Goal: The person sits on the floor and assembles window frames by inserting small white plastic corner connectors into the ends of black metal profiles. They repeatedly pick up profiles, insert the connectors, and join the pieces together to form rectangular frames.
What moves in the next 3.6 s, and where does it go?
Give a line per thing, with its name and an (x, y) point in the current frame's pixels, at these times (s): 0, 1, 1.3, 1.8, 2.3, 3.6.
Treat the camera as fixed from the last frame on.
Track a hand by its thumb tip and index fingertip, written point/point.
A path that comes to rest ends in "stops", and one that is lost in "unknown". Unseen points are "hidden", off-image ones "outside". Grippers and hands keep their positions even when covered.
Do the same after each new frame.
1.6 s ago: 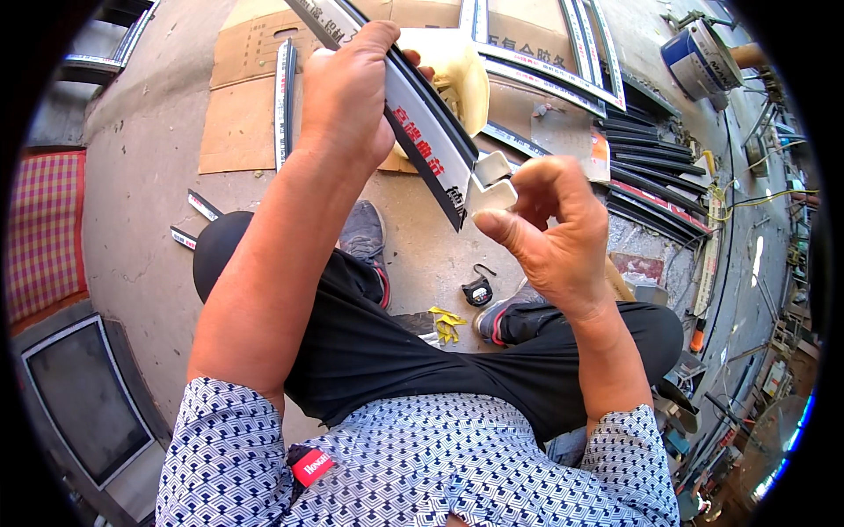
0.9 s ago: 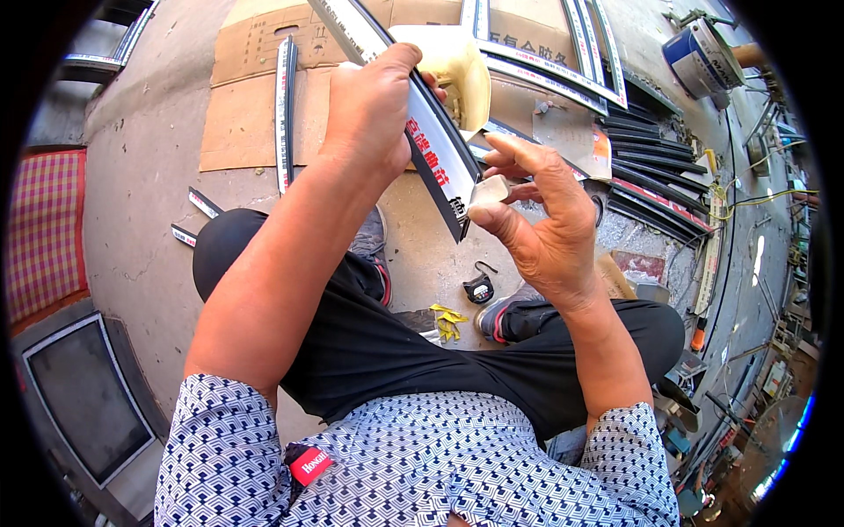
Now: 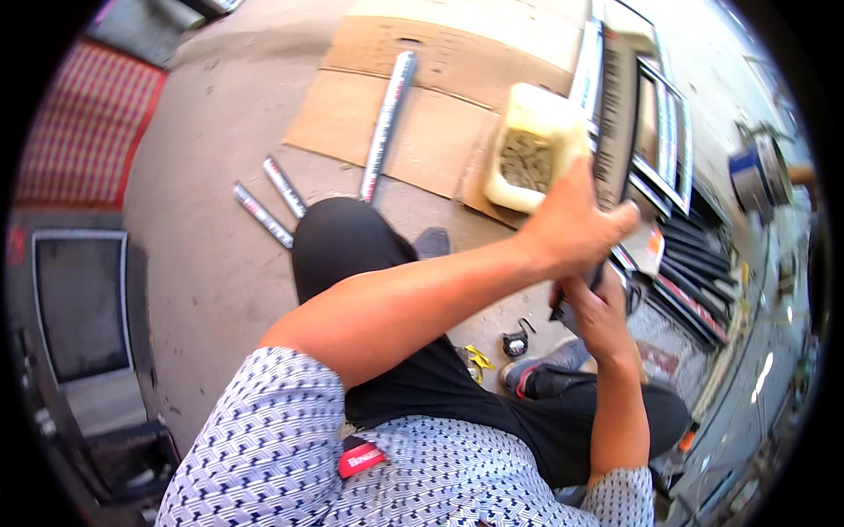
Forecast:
black metal profile with corner connectors: (613, 152) (533, 148) (522, 146) (496, 145) stops
black metal profile with corner connectors: (630, 152) (539, 149) (530, 144) (503, 146) stops
left hand: (631, 206)/(607, 179) (553, 138)/(545, 150) (537, 161)/(530, 178) (508, 189)/(508, 204) (495, 195)/(496, 195) (494, 200)/(489, 190)
right hand: (564, 261)/(561, 271) (503, 215)/(506, 199) (495, 212)/(506, 189) (469, 189)/(471, 184) (471, 208)/(484, 195) (469, 211)/(483, 197)

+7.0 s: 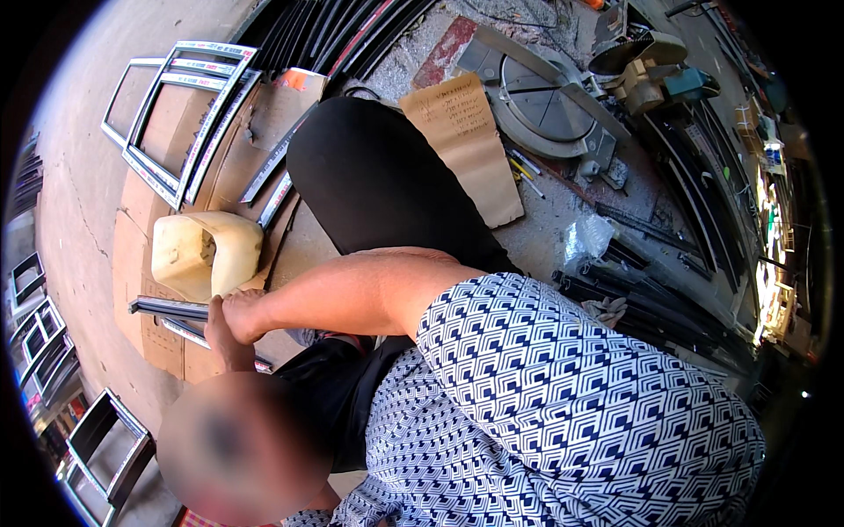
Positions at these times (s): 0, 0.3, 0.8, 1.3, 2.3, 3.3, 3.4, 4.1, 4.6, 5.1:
black metal profile with corner connectors: (195, 312) (194, 307) (196, 312) (193, 298) (192, 253) (249, 231) (249, 231) (244, 239) (240, 253) (199, 231)
black metal profile with corner connectors: (195, 306) (195, 302) (197, 305) hidden hidden (226, 248) (227, 249) (221, 259) (219, 275) (175, 260)
black mitred metal profile: (261, 364) (261, 364) (261, 364) (261, 364) (261, 364) (261, 364) (187, 366) (182, 372) (156, 390) (132, 325)
black mitred metal profile: hidden hidden hidden hidden (207, 343) (207, 343) (205, 341) (197, 347) (171, 359) (152, 291)
left hand: (230, 301)/(231, 299) (232, 298)/(231, 298) (236, 303)/(235, 301) (223, 284)/(238, 283) (163, 396)/(156, 380) (270, 353)/(269, 367) (269, 351)/(268, 364) (254, 346)/(256, 352) (210, 359)/(220, 362) (190, 347)/(194, 356)
right hand: (241, 331)/(236, 310) (248, 322)/(252, 297) unknown

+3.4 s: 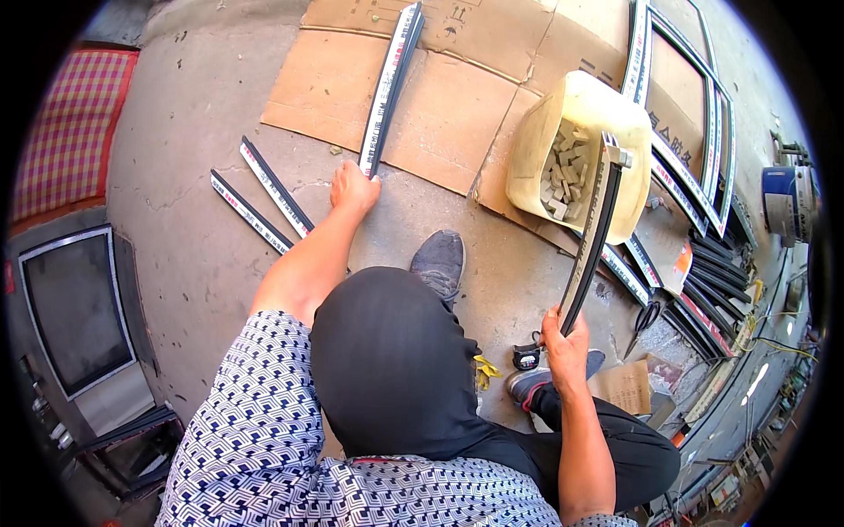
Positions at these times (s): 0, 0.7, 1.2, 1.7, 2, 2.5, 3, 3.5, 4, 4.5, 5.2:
black metal profile with corner connectors: (591, 237) (588, 236) (584, 244) (663, 273) (705, 299) (680, 305) (677, 314) (665, 293) (676, 209) (668, 156) (652, 173)
black metal profile with corner connectors: (600, 237) (601, 244) (610, 286) (707, 390) (735, 428) (721, 447) (719, 473) (718, 458) (699, 370) (671, 253) (685, 283)
black mitred metal profile: (388, 87) (390, 86) (403, 60) (602, 106) (611, 153) (595, 136) (613, 175) stops
black mitred metal profile: (397, 90) (400, 87) (410, 61) (607, 119) (615, 165) (609, 152) (628, 189) stops
white plastic corner connector: hidden hidden hidden hidden hidden hidden hidden (586, 423) (560, 374) (562, 359) (577, 356)
left hand: (377, 179)/(352, 172) (398, 175)/(386, 174) (405, 137)/(395, 150) (486, 165)/(445, 143) (533, 184)/(495, 155) (551, 222)/(518, 221) (668, 304)/(623, 251) (668, 340)/(642, 302) (726, 229)/(677, 191) (741, 163)/(686, 121) (760, 143)/(689, 94)
right hand: (548, 312)/(550, 314) (548, 308)/(548, 312) (547, 309)/(547, 315) (599, 327)/(591, 330) (641, 360)/(632, 364) (632, 365)/(617, 371) (652, 378)/(600, 370) (638, 376)/(591, 365) (636, 313)/(598, 313) (602, 233)/(606, 238) (573, 197)/(615, 189)

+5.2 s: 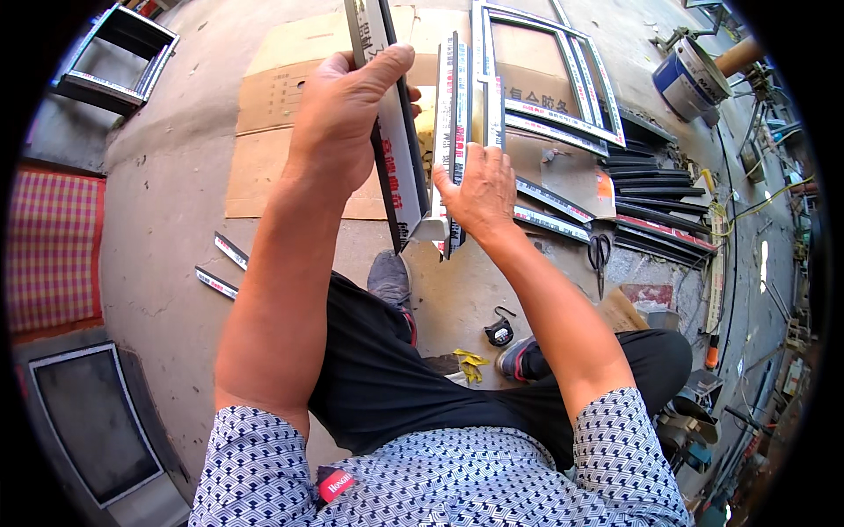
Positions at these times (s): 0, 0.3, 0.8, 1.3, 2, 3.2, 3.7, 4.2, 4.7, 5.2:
black metal profile with corner connectors: (386, 105) (382, 103) (375, 99) (382, 105) (420, 130) (429, 138) (417, 134) (418, 127) (390, 135) (430, 135)
black mitred metal profile: (444, 138) (444, 138) (427, 134) (558, 135) (635, 172) (609, 172) (599, 177) (600, 205) (525, 245) (518, 259)
white plastic corner connector: (430, 229) (430, 222) (427, 217) (444, 221) (499, 236) (499, 239) hidden hidden hidden hidden
left hand: (410, 44)/(397, 58) (404, 43)/(388, 57) (393, 40)/(383, 52) (394, 43)/(395, 59) (430, 61)/(419, 72) (416, 57)/(420, 76) (396, 51)/(403, 72) (407, 52)/(413, 71) (436, 78)/(422, 106) (484, 103)/(469, 127)
right hand: (442, 171)/(473, 150) (427, 181)/(458, 152) (428, 167)/(441, 162) (539, 127)/(533, 131) (632, 138)/(621, 149) (618, 133)/(601, 154) (620, 140)/(589, 160) (609, 173)/(579, 185) (492, 252)/(484, 275) (451, 153)/(477, 147)

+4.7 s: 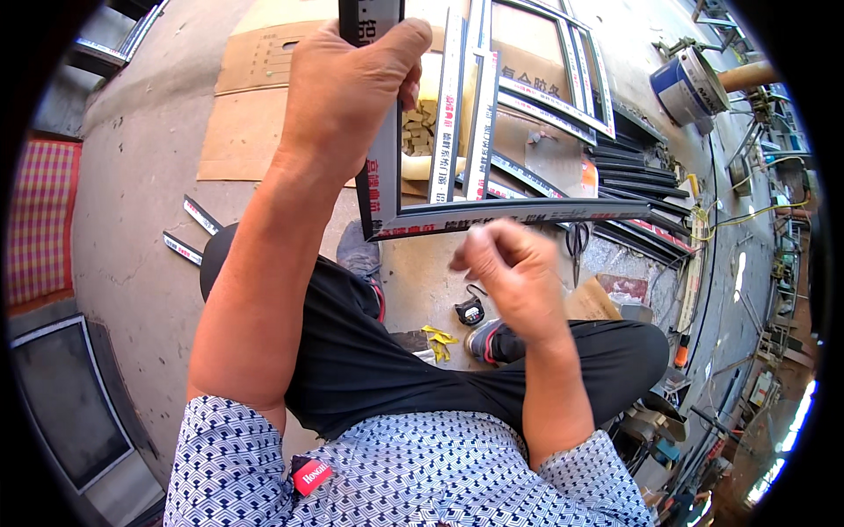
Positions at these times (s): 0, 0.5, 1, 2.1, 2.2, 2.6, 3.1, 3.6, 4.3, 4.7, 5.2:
black metal profile with corner connectors: (377, 86) (421, 91) (430, 65) (472, 97) (474, 99) (473, 99) (477, 103) (475, 105) (479, 104) (481, 110) (485, 111)
black mitred metal profile: (521, 213) (508, 232) (508, 229) (562, 289) (562, 291) (560, 295) (557, 293) (558, 299) (559, 303) stops
black mitred metal profile: (448, 119) (448, 119) (460, 153) (699, 65) (698, 61) (689, 58) (684, 57) (691, 64) (682, 54) (694, 54) (698, 36)
left hand: (436, 31)/(417, 60) (484, 64)/(465, 87) (475, 71)/(463, 86) (519, 111)/(504, 126) (520, 110)/(505, 127) (521, 110)/(504, 129) (524, 114)/(507, 132) (524, 114)/(506, 134) (531, 117)/(515, 138) stops
right hand: (476, 223)/(464, 248) (436, 122)/(464, 119) (420, 106)/(451, 95) (737, 100)/(715, 74) (736, 99)/(713, 73) (726, 92)/(705, 69) (718, 91)/(698, 68) (731, 92)/(712, 78) (725, 79)/(707, 72) (725, 52)/(714, 61) (719, 24)/(713, 34)

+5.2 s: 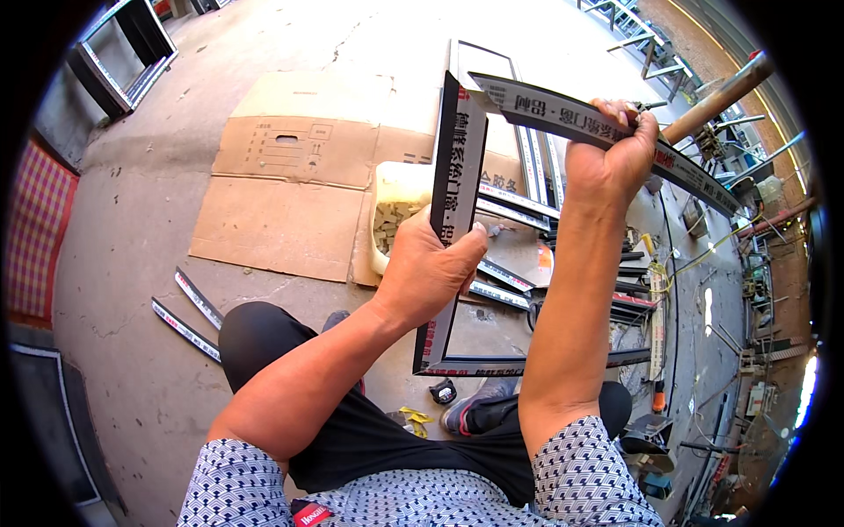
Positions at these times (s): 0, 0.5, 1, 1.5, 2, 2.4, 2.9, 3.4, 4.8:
black metal profile with corner connectors: (450, 227) (452, 234) (442, 236) (441, 250) (423, 256) (457, 279) (484, 345) (494, 370) (452, 338)
black metal profile with corner connectors: (468, 266) (468, 266) (468, 266) (468, 266) (468, 266) (468, 266) (468, 266) (468, 266) (508, 224)
black mitred metal profile: (517, 366) (522, 371) (506, 357) (491, 379) (494, 380) (604, 337) (654, 340) (624, 354) (565, 333)
black mitred metal profile: (613, 134) (621, 141) (602, 142) (586, 136) (565, 137) (581, 152) (521, 235) (410, 223) (404, 259)
left hand: (484, 233)/(474, 245) (487, 242)/(476, 259) (488, 205)/(474, 246) (485, 222)/(468, 259) (462, 225)/(455, 249) (480, 237)/(457, 261) (471, 240)/(454, 227) (477, 256)/(456, 266) (435, 258)/(427, 261)
right hand: (641, 106)/(633, 119) (656, 114)/(636, 122) (649, 121)/(639, 136) (628, 101)/(616, 127) (593, 92)/(580, 116) (596, 106)/(581, 134) (456, 242)/(453, 276) (379, 306)/(385, 310) (475, 268)/(487, 263)

